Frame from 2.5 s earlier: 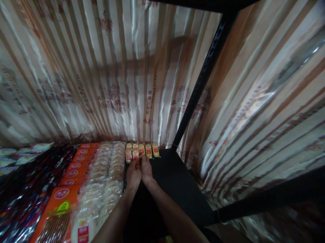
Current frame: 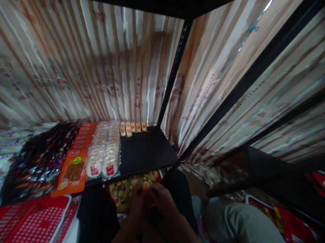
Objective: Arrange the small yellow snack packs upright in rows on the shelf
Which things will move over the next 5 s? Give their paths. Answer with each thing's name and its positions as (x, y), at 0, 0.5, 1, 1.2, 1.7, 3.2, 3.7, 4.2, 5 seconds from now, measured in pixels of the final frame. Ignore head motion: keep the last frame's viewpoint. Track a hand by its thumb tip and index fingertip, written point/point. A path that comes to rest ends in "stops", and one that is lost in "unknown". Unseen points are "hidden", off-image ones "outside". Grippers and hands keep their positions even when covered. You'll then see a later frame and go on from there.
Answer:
small yellow snack pack: (146, 187) (145, 173) (141, 153) (139, 147) (136, 131) stops
left hand: (149, 187)/(146, 188) (143, 177)/(141, 175) (137, 157)/(139, 153) (135, 150)/(136, 147) (135, 137)/(135, 133) (141, 167)/(144, 163) (140, 187)/(140, 184) (139, 184)/(138, 180) (134, 182)/(139, 182)
right hand: (152, 191)/(149, 194) (149, 178)/(147, 174) (144, 156)/(144, 153) (142, 149)/(142, 145) (139, 134)/(139, 131) (145, 168)/(141, 167) (144, 185)/(141, 180) (145, 187)/(140, 183) (143, 191)/(137, 180)

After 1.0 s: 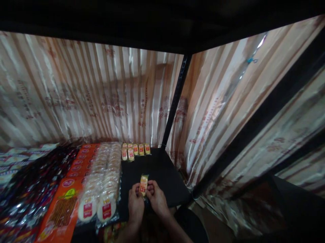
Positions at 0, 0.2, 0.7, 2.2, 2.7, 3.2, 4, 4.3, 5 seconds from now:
small yellow snack pack: (144, 184) (141, 175) (138, 154) stops
small yellow snack pack: hidden hidden hidden hidden hidden hidden (139, 241) (144, 211) (146, 161)
left hand: (139, 191)/(141, 186) (136, 181)/(138, 175) (137, 163)/(137, 158) (143, 207)/(147, 201) (141, 237)/(142, 229) (141, 232)/(140, 224) (134, 233)/(141, 231) (139, 202)/(140, 197) (145, 169)/(146, 167)
right hand: (147, 191)/(147, 185) (144, 180)/(144, 174) (141, 159)/(141, 156) (148, 208)/(143, 206) (147, 232)/(143, 223) (148, 237)/(142, 229) outside/(138, 231) (144, 217)/(143, 205) (146, 166)/(148, 163)

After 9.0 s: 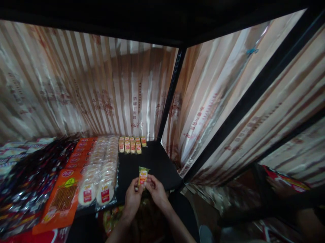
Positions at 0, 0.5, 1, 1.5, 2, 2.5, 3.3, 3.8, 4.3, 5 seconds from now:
small yellow snack pack: (143, 176) (149, 152) (146, 147) stops
small yellow snack pack: hidden hidden hidden hidden hidden hidden hidden hidden (126, 216) (129, 192)
left hand: (142, 183)/(141, 179) (146, 165)/(147, 156) (142, 159)/(143, 151) (142, 159)/(144, 151) (142, 159)/(144, 150) (146, 163)/(147, 157) (111, 227)/(113, 217) (112, 220)/(118, 215) (121, 211)/(125, 208) (126, 192)/(127, 185)
right hand: (144, 183)/(143, 178) (151, 154)/(149, 153) (148, 148)/(147, 146) (148, 147)/(147, 147) (147, 148)/(147, 148) (149, 158)/(148, 154) (122, 223)/(115, 215) unknown

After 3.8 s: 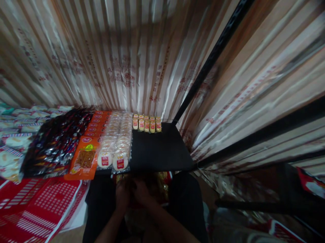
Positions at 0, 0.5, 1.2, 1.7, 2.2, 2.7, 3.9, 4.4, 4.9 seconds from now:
small yellow snack pack: hidden (139, 182) (143, 165) (142, 140) (137, 127) stops
left hand: (127, 183)/(131, 180) (136, 179)/(139, 178) (141, 165)/(142, 160) (142, 145)/(140, 141) (140, 133)/(138, 131) (143, 134)/(142, 130) (144, 188)/(146, 184) unknown

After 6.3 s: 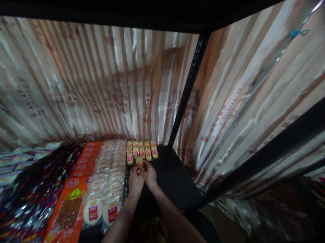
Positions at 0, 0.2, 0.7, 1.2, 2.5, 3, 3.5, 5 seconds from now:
small yellow snack pack: hidden hidden hidden hidden hidden hidden (145, 223) (144, 160)

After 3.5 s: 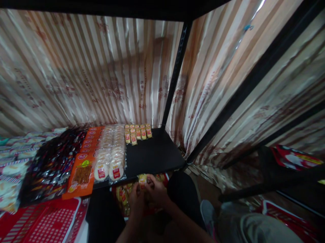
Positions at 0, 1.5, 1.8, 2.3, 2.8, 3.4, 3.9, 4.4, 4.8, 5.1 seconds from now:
small yellow snack pack: (142, 180) (141, 139) stops
small yellow snack pack: hidden hidden hidden hidden hidden hidden hidden (139, 193) (142, 186) (144, 174)
left hand: (140, 189)/(140, 181) (141, 142)/(140, 140) (140, 141)/(140, 139) (141, 144)/(142, 141) (140, 164)/(142, 160) (128, 200)/(132, 197) unknown
right hand: (146, 184)/(144, 179) (144, 142)/(144, 139) (143, 143)/(141, 141) (143, 145)/(141, 141) (142, 164)/(138, 159) (135, 203)/(131, 205) unknown

